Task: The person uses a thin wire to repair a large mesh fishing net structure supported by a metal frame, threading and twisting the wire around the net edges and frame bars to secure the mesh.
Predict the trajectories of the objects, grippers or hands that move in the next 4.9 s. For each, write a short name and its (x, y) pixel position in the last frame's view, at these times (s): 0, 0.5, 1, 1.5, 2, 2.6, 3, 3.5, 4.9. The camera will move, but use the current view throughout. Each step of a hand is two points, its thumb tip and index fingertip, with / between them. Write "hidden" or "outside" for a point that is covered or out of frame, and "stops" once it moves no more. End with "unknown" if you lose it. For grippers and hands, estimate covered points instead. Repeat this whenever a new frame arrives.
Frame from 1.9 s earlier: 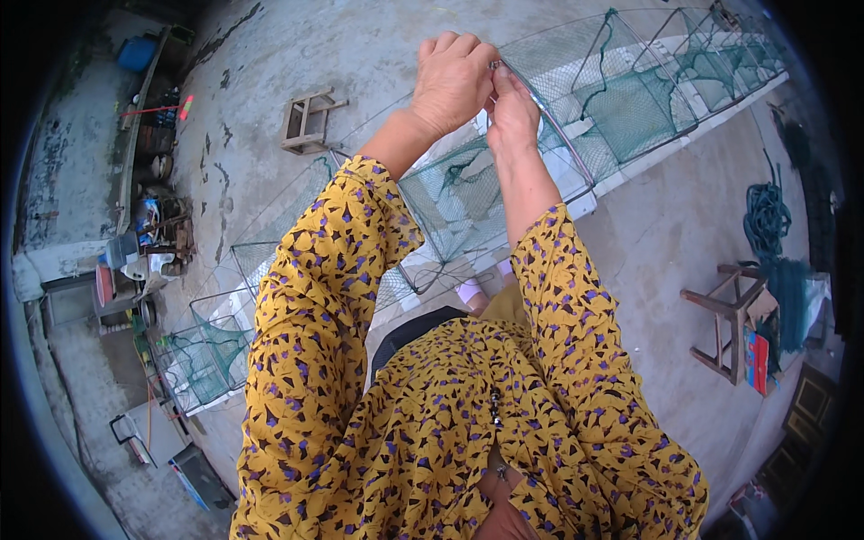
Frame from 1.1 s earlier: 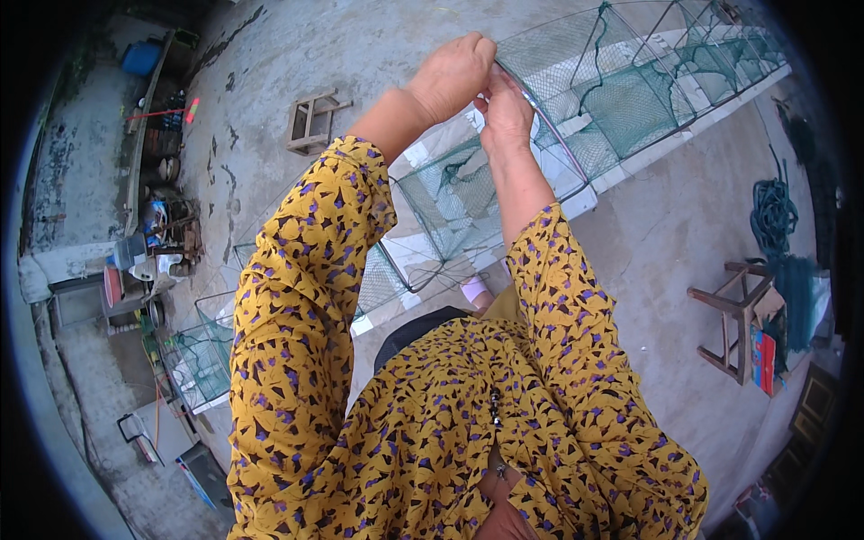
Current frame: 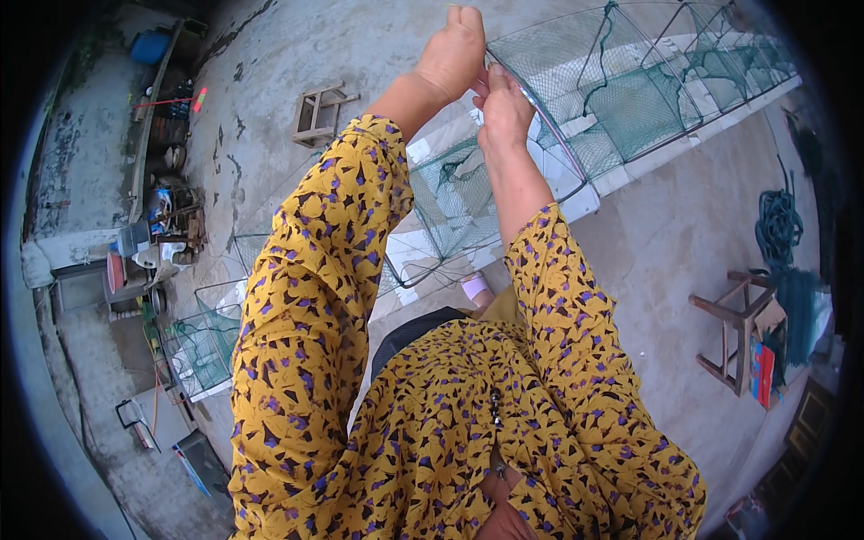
thin wire: (486, 54) (491, 49) (500, 34) (503, 38) (506, 42) (544, 46) (553, 51) (540, 52) (505, 49)
left hand: (472, 41)/(467, 26) (478, 39)/(475, 35) (491, 36)/(488, 37) (507, 45)/(496, 39) (506, 44)/(501, 38) (535, 45)/(539, 40) (546, 51)/(547, 45) (533, 46)/(530, 41) (498, 55)/(491, 53)
right hand: (495, 64)/(484, 63) (483, 95)/(502, 74) (503, 37)/(501, 29) (506, 29)/(512, 27) (510, 47)/(518, 46) (546, 57)/(546, 59) (561, 62)/(561, 62) (538, 56)/(538, 61) (502, 54)/(504, 54)

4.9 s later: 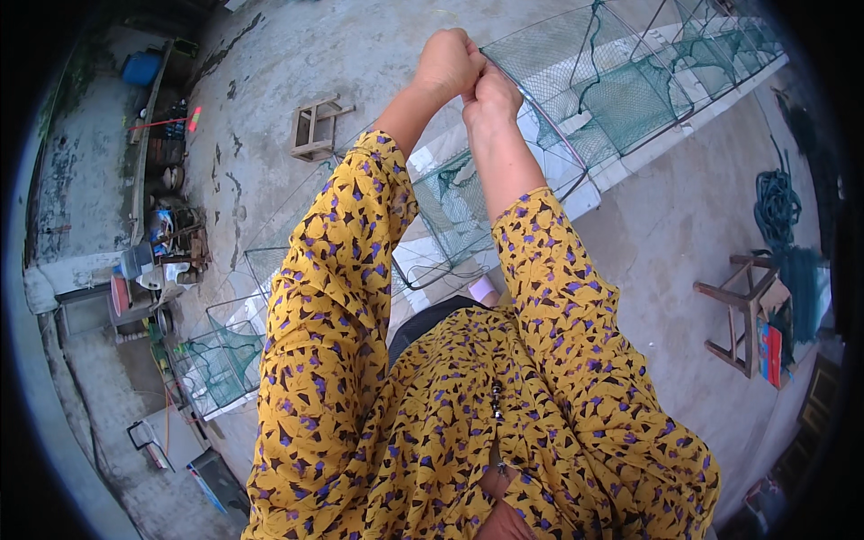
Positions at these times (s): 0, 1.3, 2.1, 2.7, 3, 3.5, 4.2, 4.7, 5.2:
thin wire: (481, 53) (484, 57) (484, 57) (484, 60) (475, 58) (480, 55) (474, 56) (391, 96) (367, 118)
left hand: (475, 59)/(468, 57) (475, 56)/(465, 59) (476, 56)/(469, 55) (472, 58)/(465, 61) (470, 50)/(466, 56) (481, 63)/(487, 50) (462, 48)/(456, 48) (384, 97)/(373, 95) (368, 139)/(357, 134)
right hand: (479, 57)/(480, 57) (484, 60)/(480, 59) (486, 62)/(477, 60) (485, 62)/(478, 63) (483, 67)/(474, 66) (492, 72)/(477, 73) (479, 68)/(490, 35) (397, 94)/(396, 84) (366, 112)/(363, 104)

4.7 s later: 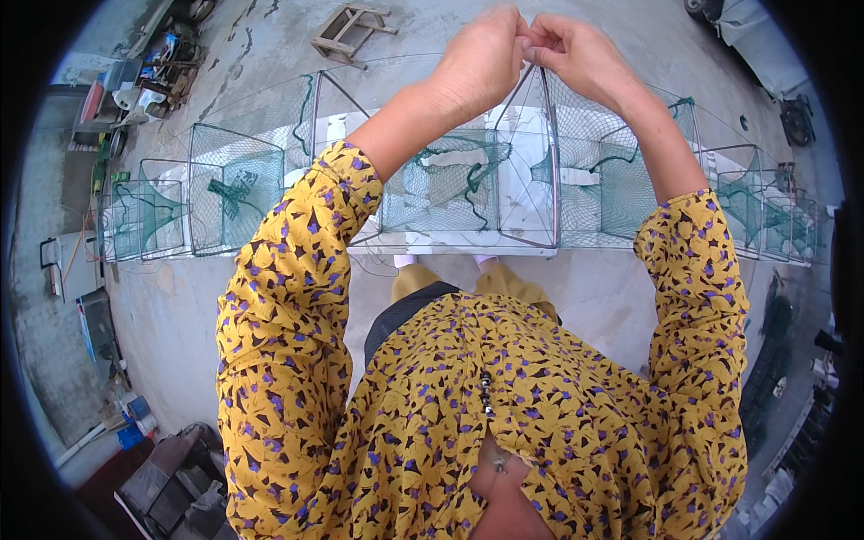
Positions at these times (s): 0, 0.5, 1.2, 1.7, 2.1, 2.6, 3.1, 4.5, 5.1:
thin wire: (528, 50) (492, 49) (477, 66) (487, 63) (472, 63) (462, 80) (510, 65) (510, 74) (500, 68)
left hand: (527, 45)/(516, 36) (484, 67)/(474, 55) (475, 67)/(464, 65) (476, 69)/(467, 72) (463, 73)/(456, 69) (466, 98)/(461, 102) (510, 69)/(511, 69) (502, 76)/(501, 81) (497, 75)/(495, 79)
right hand: (532, 53)/(536, 44) (496, 44)/(489, 36) (487, 56)/(491, 54) (494, 60)/(517, 73) (489, 53)/(495, 62) (475, 67)/(490, 79) (512, 66)/(516, 70) (517, 82)/(516, 76) (506, 72)/(497, 62)

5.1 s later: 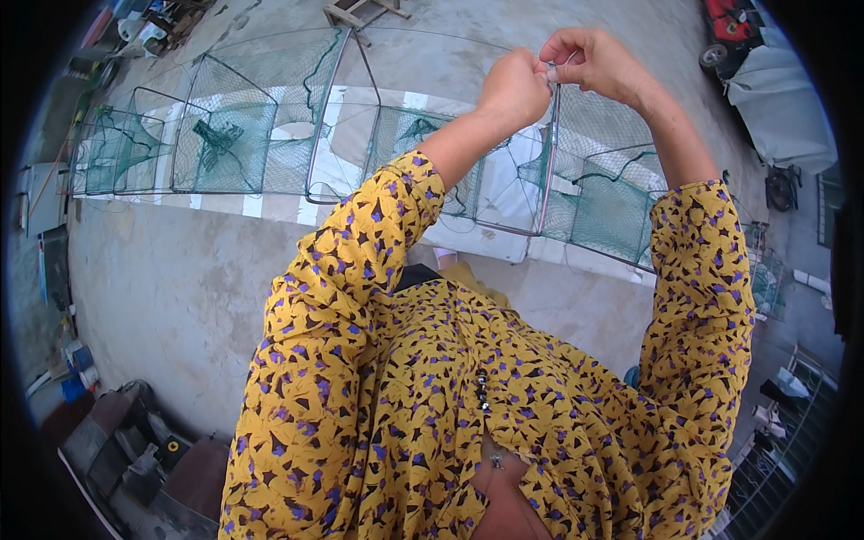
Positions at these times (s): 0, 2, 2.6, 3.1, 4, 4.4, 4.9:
right hand: (555, 72)/(548, 61) (304, 177)/(309, 165) (501, 241)/(502, 236) (559, 280)/(560, 278) (360, 235)/(362, 230) (328, 197)/(331, 195) (243, 182)/(248, 182)

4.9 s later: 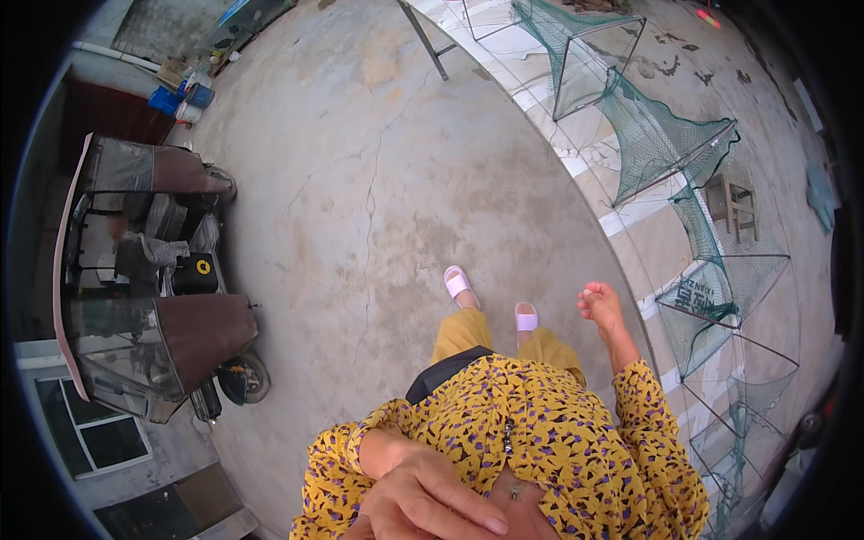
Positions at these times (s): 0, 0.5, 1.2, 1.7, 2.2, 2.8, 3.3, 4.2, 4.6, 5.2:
left hand: outside (204, 246)/(221, 194) (280, 42)/(292, 26) outside outside outside outside outside outside outside
right hand: (586, 292)/(586, 288) (540, 248)/(542, 246) (485, 139)/(487, 140) (467, 57)/(469, 60) (431, 11)/(436, 14) outside outside/(459, 7) (410, 11)/(413, 13) outside outside

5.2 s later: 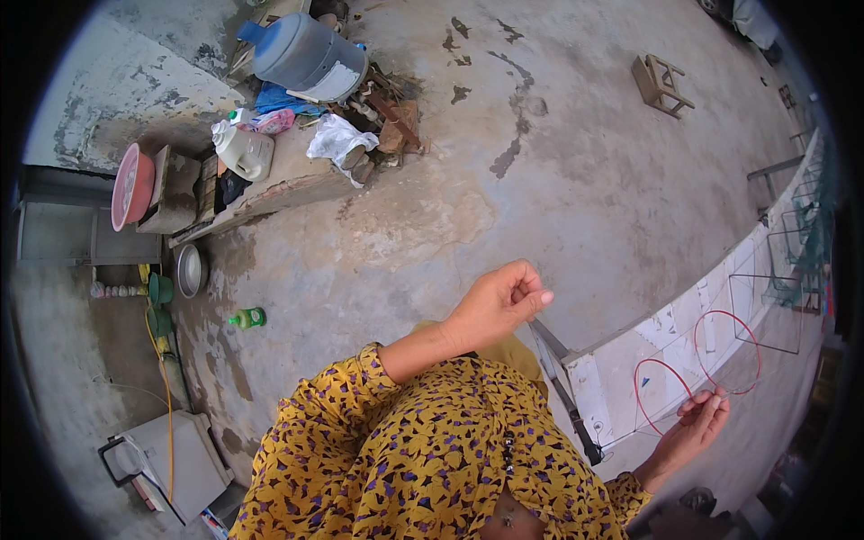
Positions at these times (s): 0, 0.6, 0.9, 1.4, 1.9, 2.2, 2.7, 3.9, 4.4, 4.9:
thin wire: hidden (474, 106) (485, 82) (422, 86) (444, 126) (438, 115) (429, 97) (597, 186) (560, 453) (610, 454)
short piece of wire: hidden hidden hidden hidden hidden hidden (430, 73) (609, 186) (562, 454) hidden
left hand: (544, 299)/(531, 300) (482, 110)/(496, 122) (477, 80)/(483, 92) (424, 84)/(431, 94) (445, 120)/(454, 125) (442, 121)/(449, 127) (436, 91)/(440, 95) (587, 190)/(585, 207) (552, 453)/(544, 451) (587, 470)/(590, 467)
right hand: (716, 399)/(710, 392) (514, 165)/(509, 169) (505, 115)/(505, 120) (469, 96)/(473, 94) (433, 100)/(433, 97) (421, 103)/(418, 95) (435, 78)/(432, 78) (615, 200)/(612, 191) (560, 464)/(558, 461) (604, 479)/(602, 480)

